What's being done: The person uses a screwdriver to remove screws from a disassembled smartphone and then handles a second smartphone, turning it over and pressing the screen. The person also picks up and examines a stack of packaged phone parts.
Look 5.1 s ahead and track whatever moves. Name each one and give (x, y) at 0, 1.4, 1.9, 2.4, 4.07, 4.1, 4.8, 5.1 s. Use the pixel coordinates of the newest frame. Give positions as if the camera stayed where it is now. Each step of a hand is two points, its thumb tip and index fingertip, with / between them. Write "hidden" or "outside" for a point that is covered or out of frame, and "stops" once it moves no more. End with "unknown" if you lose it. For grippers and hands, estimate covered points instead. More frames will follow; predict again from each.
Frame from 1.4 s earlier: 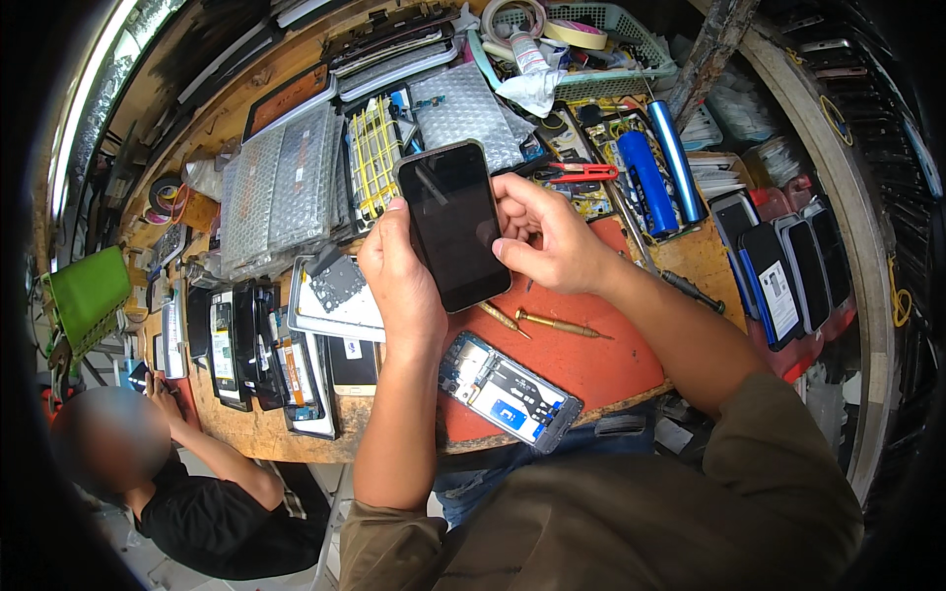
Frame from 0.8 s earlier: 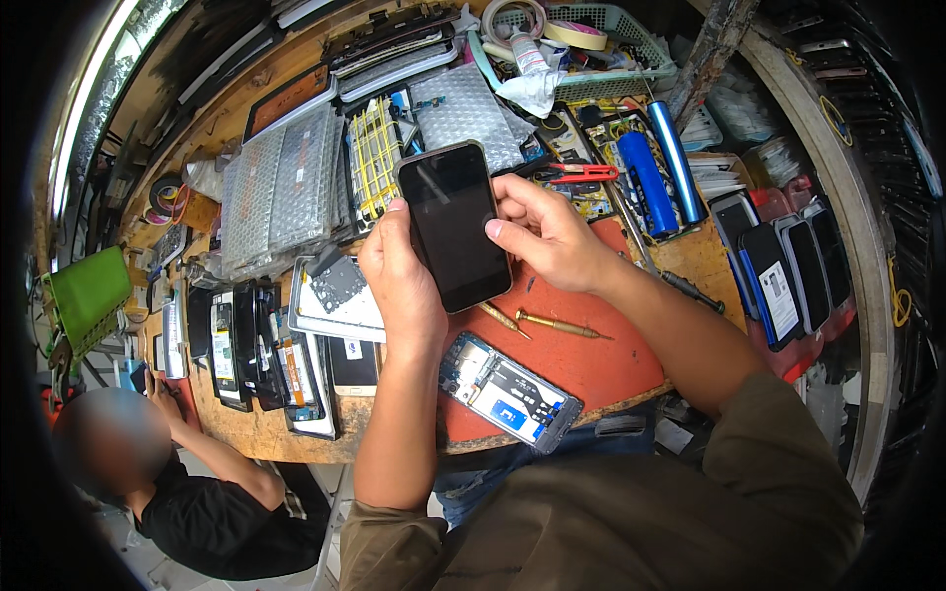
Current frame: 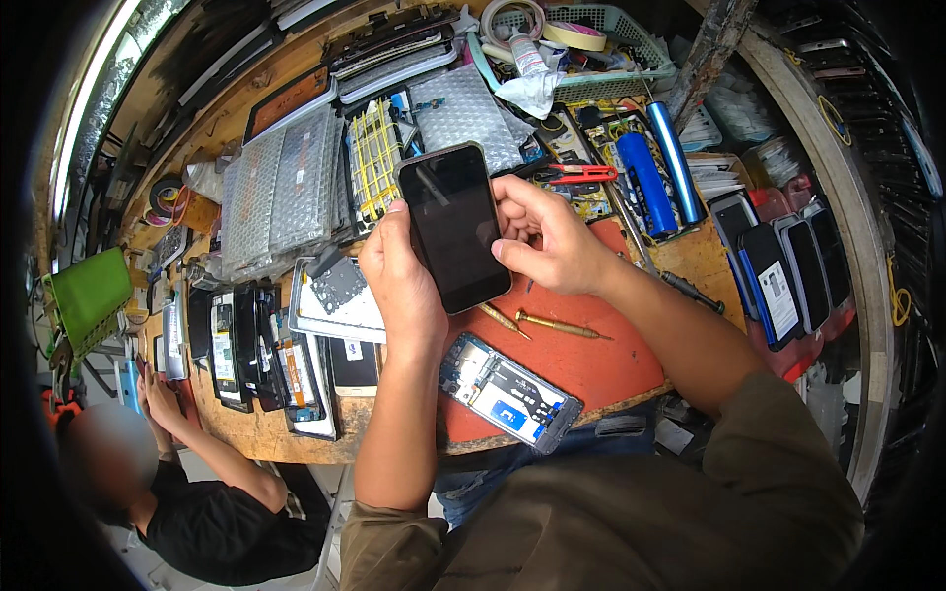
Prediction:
black smartphone in a case: (454, 228) (449, 225) (427, 220) (428, 220) (426, 220) (426, 220) (441, 223) (457, 229)
left hand: (389, 200)/(430, 204) (378, 192)/(428, 201) (356, 193)/(404, 201) (356, 194)/(406, 200) (353, 193)/(398, 203) (354, 193)/(399, 202) (374, 195)/(419, 203) (394, 197)/(435, 200)
right hand: (497, 251)/(477, 214) (484, 252)/(468, 209) (486, 273)/(464, 218) (479, 274)/(461, 224) (486, 273)/(459, 222) (487, 273)/(460, 223) (488, 253)/(473, 206) (492, 232)/(485, 199)

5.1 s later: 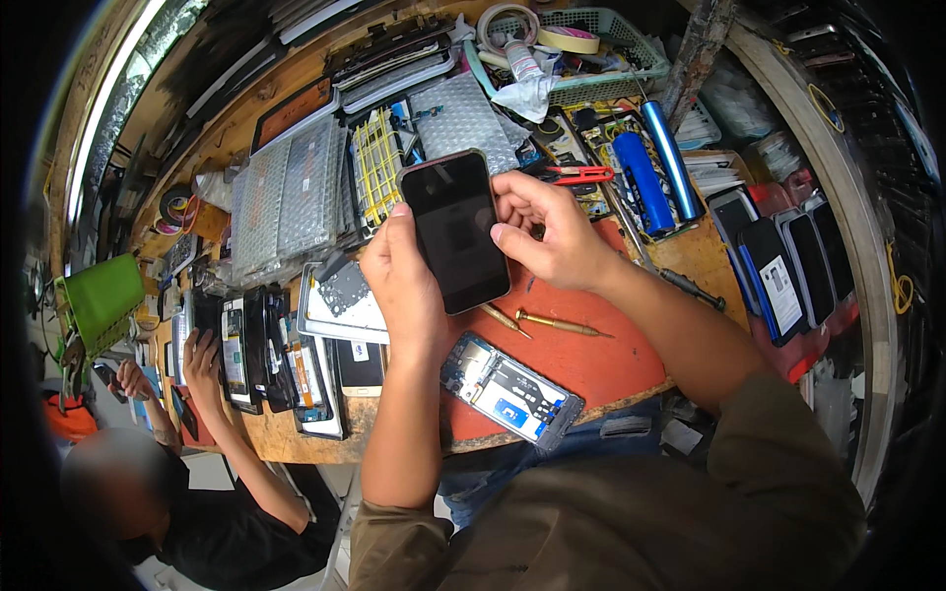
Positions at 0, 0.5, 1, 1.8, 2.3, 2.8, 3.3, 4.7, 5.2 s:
left hand: (395, 202)/(435, 205) (395, 202)/(436, 207) (382, 202)/(425, 204) (390, 203)/(431, 216) (372, 197)/(418, 209) (382, 201)/(423, 212) stops
right hand: (491, 234)/(484, 203) (485, 228)/(484, 219) (486, 267)/(470, 218) (487, 261)/(471, 214) (484, 269)/(466, 220) (483, 253)/(484, 240) (482, 243)/(488, 243) (483, 261)/(480, 239) (483, 262)/(480, 238)

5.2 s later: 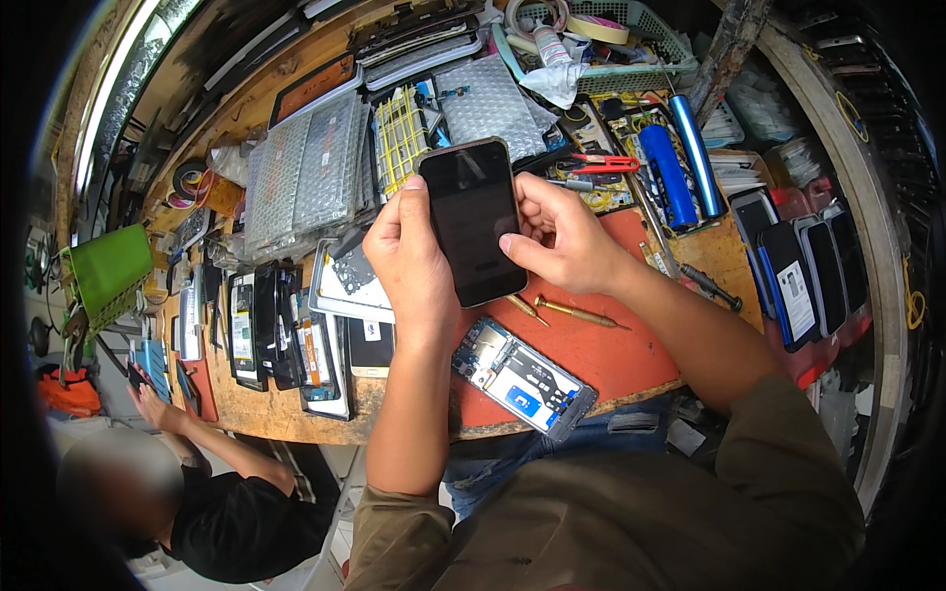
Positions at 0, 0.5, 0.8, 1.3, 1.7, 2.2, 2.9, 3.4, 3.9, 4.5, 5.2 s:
right hand: (504, 245)/(503, 221) (506, 244)/(500, 221) (504, 244)/(501, 220) (503, 240)/(500, 220) (500, 236)/(496, 219) (503, 244)/(501, 222) (503, 245)/(501, 220) (502, 243)/(498, 220) (499, 228)/(501, 219) (506, 224)/(507, 224) (507, 207)/(515, 227)

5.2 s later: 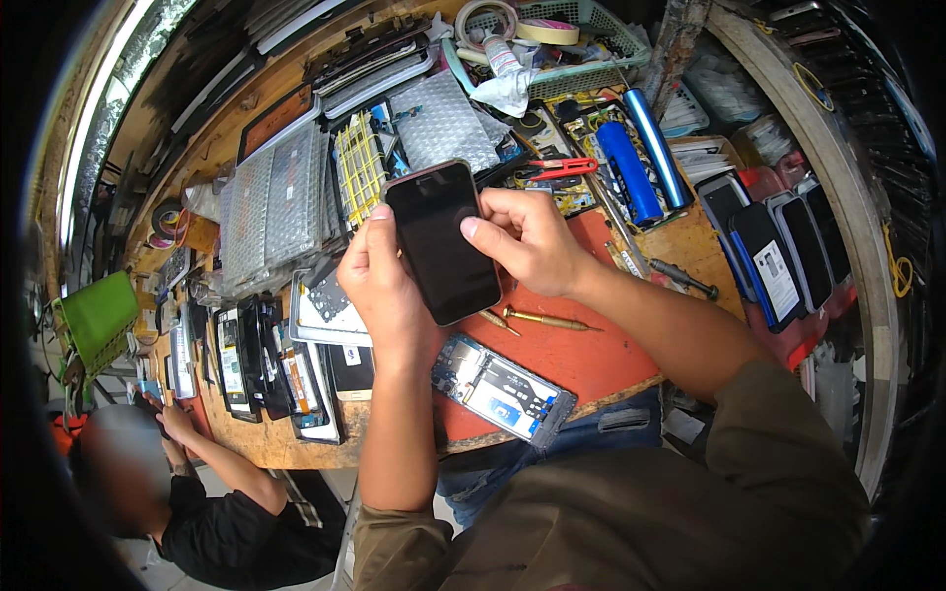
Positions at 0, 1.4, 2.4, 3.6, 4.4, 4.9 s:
black smartphone in a case: (442, 242) (415, 233) (427, 211) (514, 48) (514, 48) hidden
left hand: (376, 207)/(410, 209) (339, 204)/(373, 212) (346, 202)/(379, 228) (470, 539)/(477, 529) (415, 429)/(413, 428) (325, 426)/(323, 442)
right hand: (466, 223)/(477, 241) (478, 282)/(447, 243) (448, 291)/(456, 183) (643, 311)/(652, 286) (549, 417)/(535, 354) (291, 365)/(329, 207)

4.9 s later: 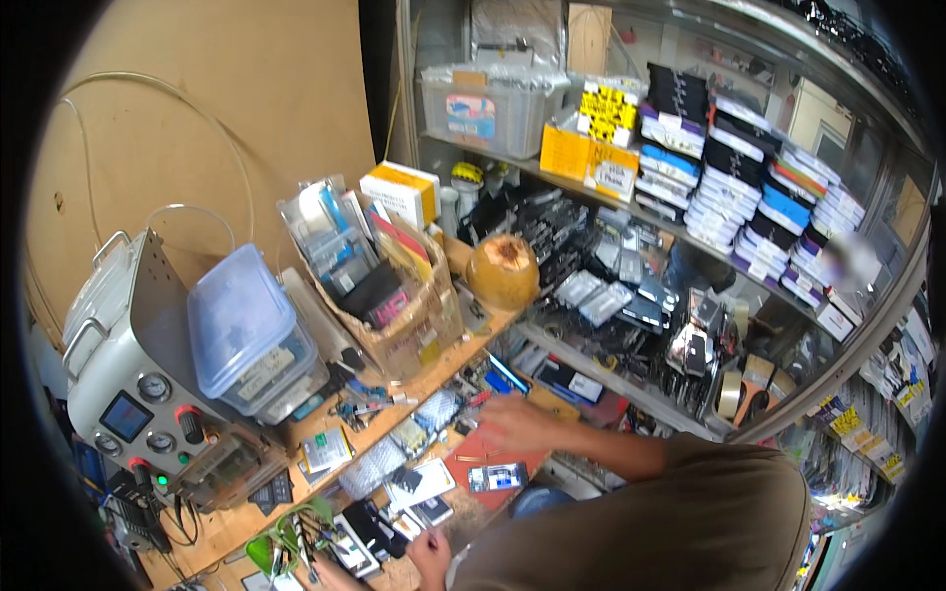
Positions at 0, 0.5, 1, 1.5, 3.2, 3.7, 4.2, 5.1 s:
disassembled smartphone with exposed battery: (498, 477) (498, 477) (498, 477) (498, 477) (504, 481) (428, 483) stops
translucent storage bin with pink and blue label: (489, 111) (489, 111) (489, 111) (489, 111) (489, 111) (489, 111) (492, 89) (522, 216)
left hand: (434, 532)/(436, 542) (280, 513)/(277, 509) (242, 533)/(219, 505) (484, 473)/(485, 470) (505, 492)/(494, 466) (433, 500)/(422, 472) (448, 550)/(450, 550) (393, 471)/(399, 470)
right hand: (479, 441)/(472, 423) (733, 320)/(814, 259) (624, 286)/(639, 198) (505, 322)/(507, 245) unknown

